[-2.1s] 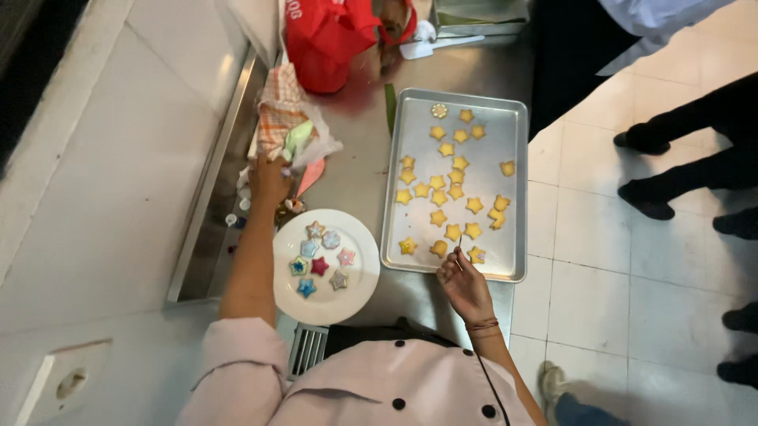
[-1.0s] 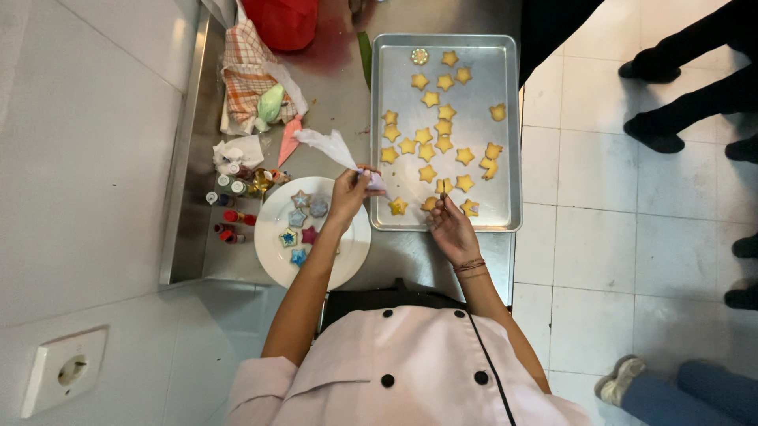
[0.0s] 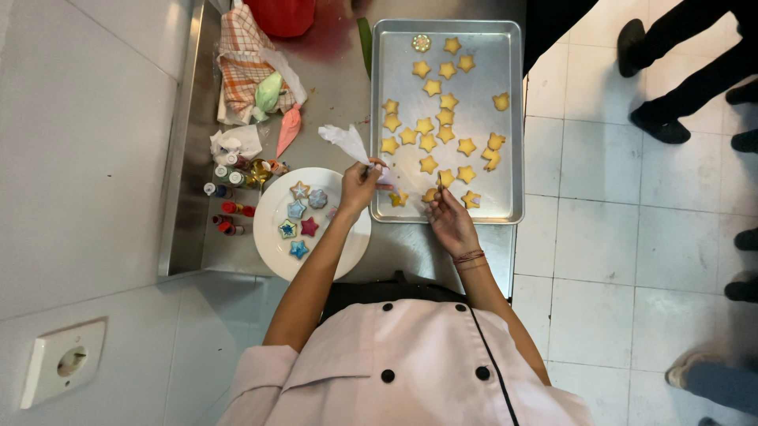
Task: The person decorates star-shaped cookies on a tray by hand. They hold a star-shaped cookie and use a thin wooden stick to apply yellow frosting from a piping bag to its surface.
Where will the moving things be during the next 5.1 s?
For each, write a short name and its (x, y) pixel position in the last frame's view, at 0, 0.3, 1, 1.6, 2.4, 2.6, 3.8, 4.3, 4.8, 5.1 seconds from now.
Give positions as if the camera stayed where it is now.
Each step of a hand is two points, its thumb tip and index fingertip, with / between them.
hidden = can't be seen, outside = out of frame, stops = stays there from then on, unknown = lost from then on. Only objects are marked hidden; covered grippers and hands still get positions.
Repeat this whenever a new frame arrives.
piping bag with lavender icing: (365, 160) (365, 160) (366, 159) (303, 147) (296, 139) stops
thin wooden stick: (439, 183) (439, 184) (438, 185) (415, 198) stops
left hand: (380, 169)/(386, 166) (379, 168)/(385, 165) (380, 168)/(385, 166) (310, 139)/(314, 135) (370, 197)/(369, 173) (370, 197)/(371, 173) (394, 209)/(387, 196) stops
right hand: (444, 190)/(440, 188) (444, 191)/(440, 187) (444, 191)/(439, 187) (422, 200)/(420, 197) stops

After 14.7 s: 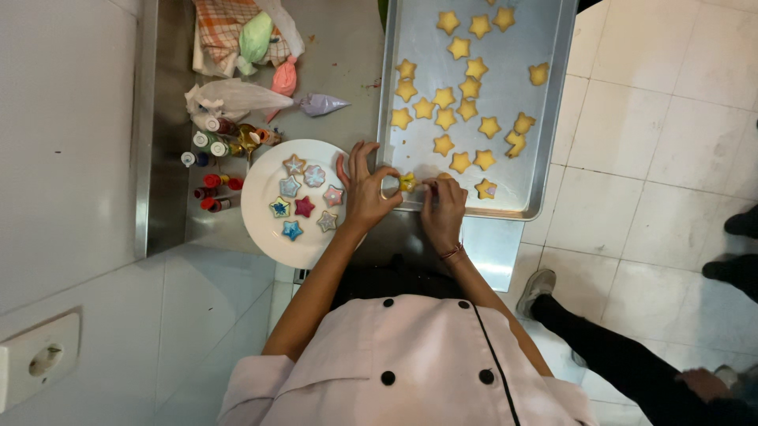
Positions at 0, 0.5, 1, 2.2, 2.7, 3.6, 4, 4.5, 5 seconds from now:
thin wooden stick: (420, 182) (419, 183) (425, 181) (459, 193) (464, 198) (480, 291) (484, 294) (480, 304) (481, 311)
star cookie with yellow icing: (407, 181) (407, 181) (407, 181) (430, 201) (434, 208) (450, 286) (451, 287) (456, 292) (458, 298)
left hand: (400, 194)/(395, 178) (399, 194)/(393, 178) (401, 193)/(395, 179) (423, 216)/(414, 196) (428, 232)/(420, 193) (446, 303)/(429, 270) (448, 302)/(432, 272) (457, 319)/(433, 277) (460, 325)/(434, 284)
right hand: (428, 186)/(425, 185) (426, 184)/(423, 183) (436, 184)/(432, 181) (475, 195)/(469, 191) (479, 202)/(473, 195) (512, 288)/(514, 299) (526, 297)/(516, 298) (522, 300)/(510, 312) (524, 308)/(513, 316)

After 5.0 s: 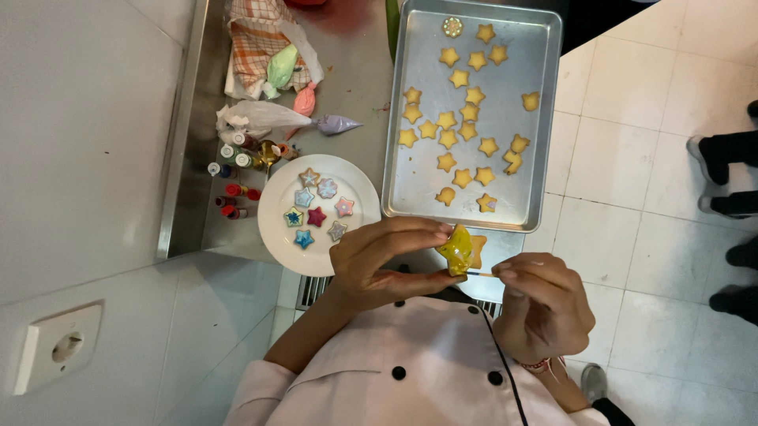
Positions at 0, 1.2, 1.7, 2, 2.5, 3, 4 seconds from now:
thin wooden stick: (481, 275) (488, 272) (495, 268) (494, 271) (501, 275) (495, 288) (507, 279)
star cookie with yellow icing: (461, 251) (464, 258) (465, 264) (465, 266) (468, 270) (469, 277) (470, 286)
left hand: (463, 278)/(440, 236) (466, 282)/(444, 243) (460, 290)/(442, 248) (460, 291)/(443, 249) (456, 295)/(445, 253) (465, 300)/(445, 265) (476, 303)/(445, 285)
right hand: (519, 270)/(509, 276) (527, 266)/(514, 272) (536, 266)/(525, 271) (534, 266)/(521, 272) (539, 271)/(531, 276) (533, 290)/(522, 291) (543, 287)/(538, 286)

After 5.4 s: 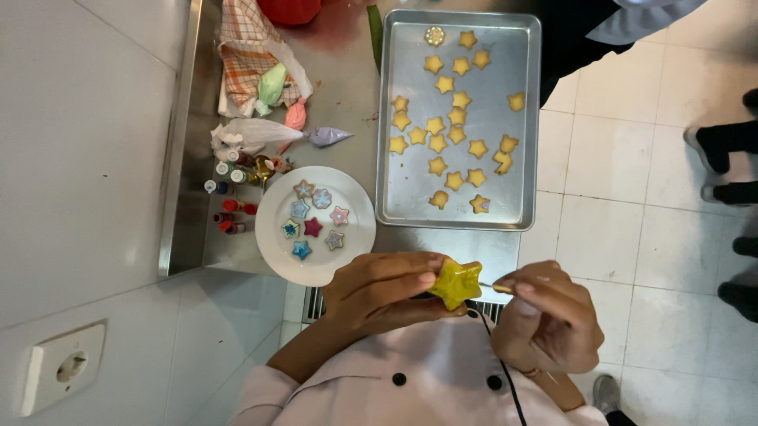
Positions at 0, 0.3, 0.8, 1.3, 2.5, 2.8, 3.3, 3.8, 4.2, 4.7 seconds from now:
thin wooden stick: (494, 286) (495, 290) (502, 292) (494, 305) (489, 304) (488, 304) (501, 302) (509, 294) (510, 295) (505, 291)
star cookie with yellow icing: (456, 284) (454, 285) (460, 285) (454, 285) (453, 283) (455, 284) (461, 295) (469, 308) stops
left hand: (461, 302)/(428, 279) (462, 305)/(425, 280) (465, 308)/(430, 282) (457, 307)/(425, 279) (461, 305)/(422, 278) (463, 306)/(426, 280) (461, 316)/(433, 284) (466, 327)/(444, 298) stops
right hand: (526, 293)/(523, 287) (528, 295)/(523, 291) (539, 298)/(535, 295) (530, 314)/(526, 312) (521, 308)/(520, 315) (518, 304)/(516, 311) (538, 312)/(534, 310) (548, 305)/(541, 301) stops

